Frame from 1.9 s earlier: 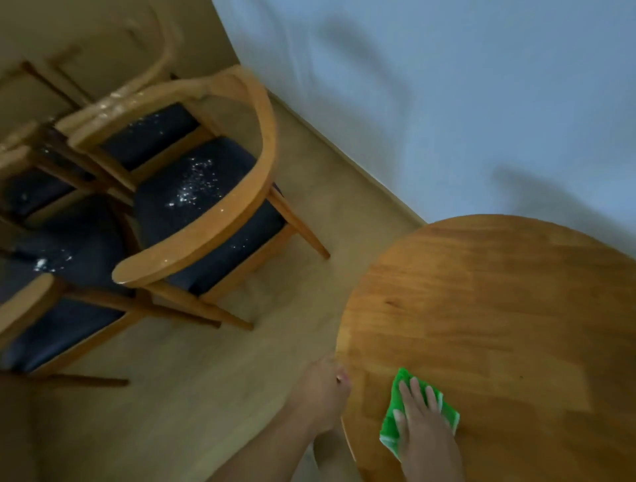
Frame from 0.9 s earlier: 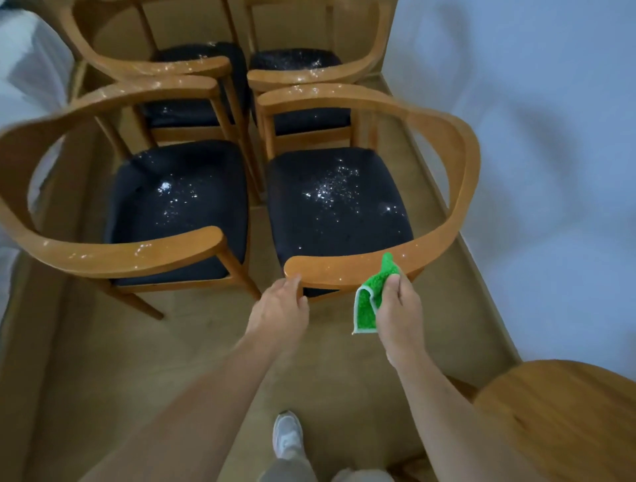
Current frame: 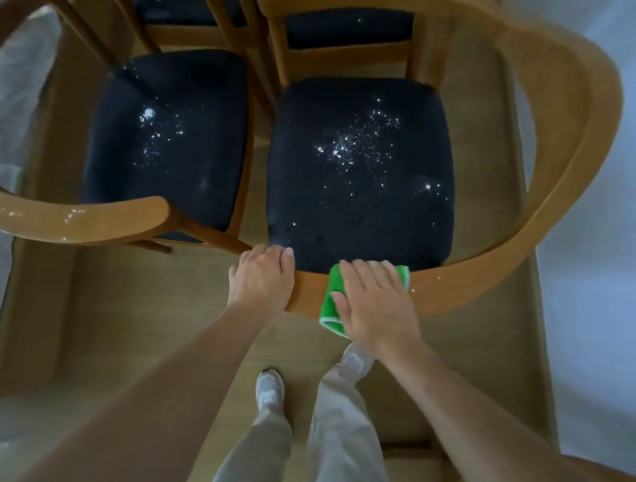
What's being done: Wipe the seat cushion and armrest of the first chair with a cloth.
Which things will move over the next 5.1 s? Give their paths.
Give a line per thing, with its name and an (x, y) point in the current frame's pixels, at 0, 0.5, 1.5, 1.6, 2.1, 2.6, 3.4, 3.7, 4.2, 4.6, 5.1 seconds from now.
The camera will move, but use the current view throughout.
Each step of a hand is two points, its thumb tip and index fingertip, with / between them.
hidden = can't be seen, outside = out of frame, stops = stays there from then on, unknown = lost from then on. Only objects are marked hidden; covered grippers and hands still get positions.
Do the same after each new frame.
green cleaning cloth: (360, 293) (355, 291) (472, 255) (487, 246) (499, 228) (463, 263) (383, 116) (370, 136) (347, 137) (344, 129) (360, 194)
left hand: (283, 245)/(285, 262) (291, 236)/(283, 253) (297, 250)/(294, 266) (295, 251)/(291, 265) (301, 245)/(296, 259) (301, 242)/(299, 259) (302, 206)/(273, 209) (304, 185)/(259, 203) (308, 190)/(261, 206) stops
right hand: (337, 289)/(347, 267) (331, 270)/(343, 283) (456, 255)/(504, 250) (476, 243)/(523, 237) (466, 227)/(494, 253) (441, 250)/(463, 263) (392, 99)/(403, 116) (368, 143)/(371, 120) (336, 151)/(339, 123) (334, 141)/(330, 114) (361, 215)/(338, 195)

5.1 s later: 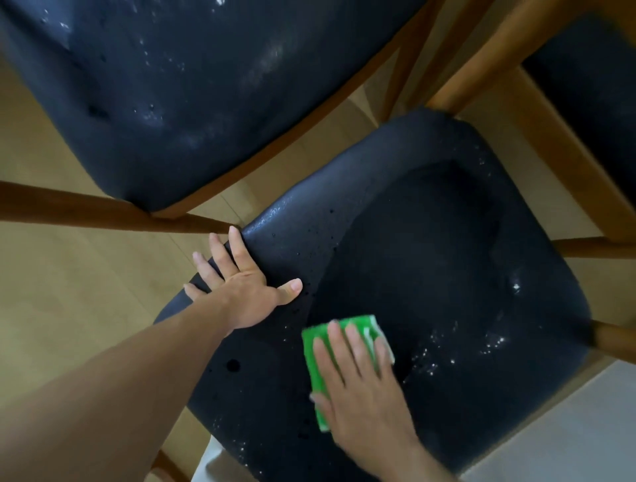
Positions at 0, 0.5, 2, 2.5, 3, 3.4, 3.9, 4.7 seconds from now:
green cleaning cloth: (345, 366) (423, 189) (367, 192) (221, 305) (227, 250) (247, 308) (193, 334) (266, 349)
right hand: (316, 390)/(323, 332) (391, 184)/(435, 146) (340, 187)/(356, 146) (212, 331)/(199, 284) (203, 271)/(224, 249) (237, 331)/(226, 285) (177, 371)/(161, 326) (254, 380)/(242, 335)

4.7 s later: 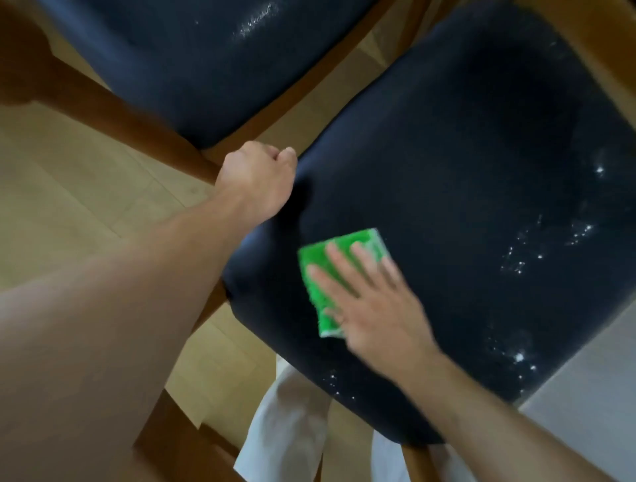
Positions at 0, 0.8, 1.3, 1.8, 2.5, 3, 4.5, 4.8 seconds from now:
green cleaning cloth: (344, 276) (454, 260) (328, 339) (327, 357) (548, 252) (512, 300) (537, 404) (444, 406)
left hand: (284, 145)/(284, 180) (333, 184)/(312, 219) (335, 198)/(325, 227) (329, 211)/(332, 245) (389, 239)/(361, 180) (429, 231)/(391, 172) (460, 256)/(397, 180) (461, 255)/(394, 181)
right hand: (335, 310)/(317, 264) (430, 278)/(438, 227) (335, 373)/(297, 338) (335, 393)/(292, 366) (502, 261)/(535, 210) (474, 306)/(519, 262) (581, 412)/(541, 407) (472, 409)/(480, 429)

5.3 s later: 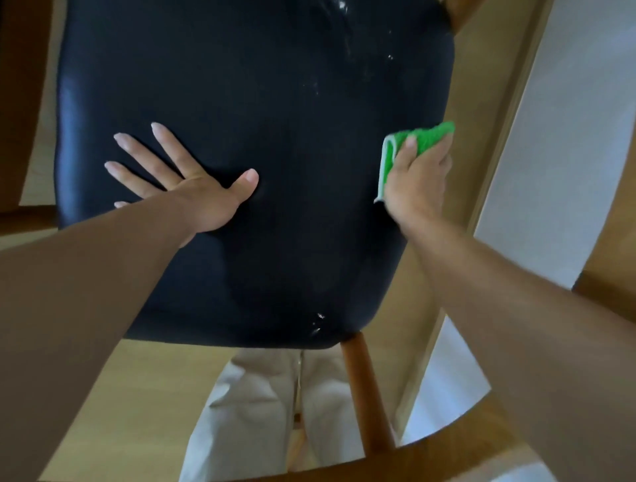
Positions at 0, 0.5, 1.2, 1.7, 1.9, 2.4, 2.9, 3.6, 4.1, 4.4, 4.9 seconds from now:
green cleaning cloth: (412, 154) (384, 195) (340, 235) (268, 329) (287, 316) (334, 284) (296, 288) (246, 222) (197, 23) (167, 289) (182, 267)
left hand: (263, 169)/(162, 129) (260, 167)/(161, 128) (220, 196)/(135, 147) unknown
right hand: (413, 140)/(453, 135) (353, 207)/(387, 166) (341, 278)/(302, 238) (287, 351)/(261, 353) unknown

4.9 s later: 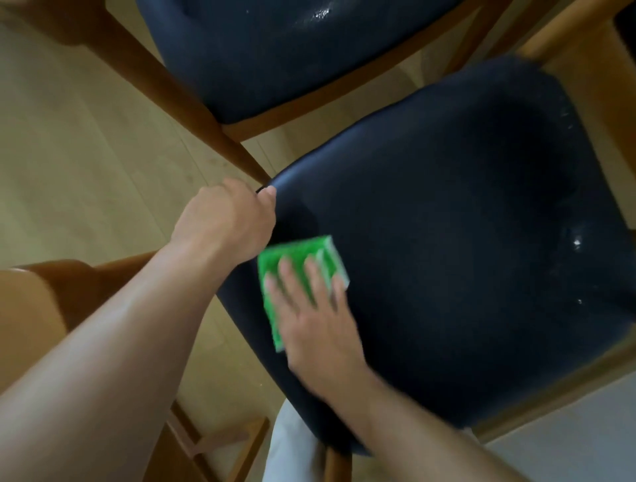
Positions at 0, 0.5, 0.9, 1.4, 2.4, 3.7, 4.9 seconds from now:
green cleaning cloth: (301, 285) (521, 173) (434, 246) (602, 288) (563, 122) (480, 284) (536, 342)
left hand: (267, 179)/(242, 207) (331, 201)/(309, 233) (441, 212)/(409, 248) (542, 257)/(508, 289) (537, 178)/(504, 214) (494, 206)/(463, 241) (488, 297)/(447, 317)
right hand: (285, 328)/(272, 273) (485, 177)/(518, 136) (416, 276)/(423, 225) (557, 287)/(615, 276) (531, 116)/(566, 86) (456, 315)/(464, 269) (497, 324)/(572, 330)

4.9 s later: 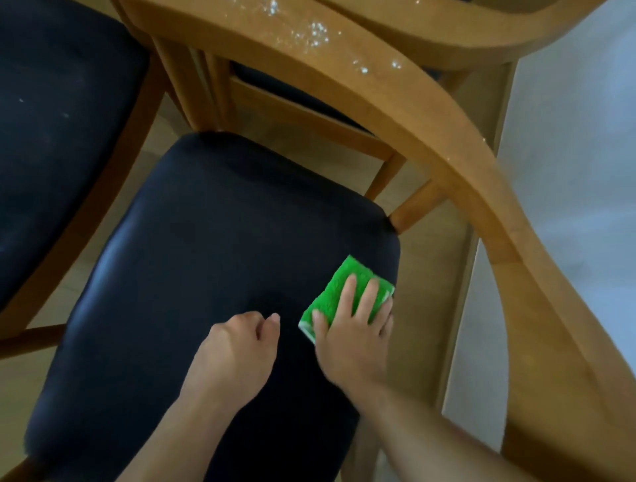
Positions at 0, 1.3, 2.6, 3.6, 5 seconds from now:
green cleaning cloth: (347, 301) (312, 432) (526, 260) (463, 159) (464, 34)
left hand: (271, 310)/(252, 349) (250, 347)/(248, 378) (467, 238)/(479, 278) (432, 170)/(447, 193) (454, 1)/(457, 3)
right hand: (317, 311)/(359, 275) (287, 481)/(305, 410) (507, 313)/(548, 215) (461, 155)/(461, 116) outside/(395, 18)

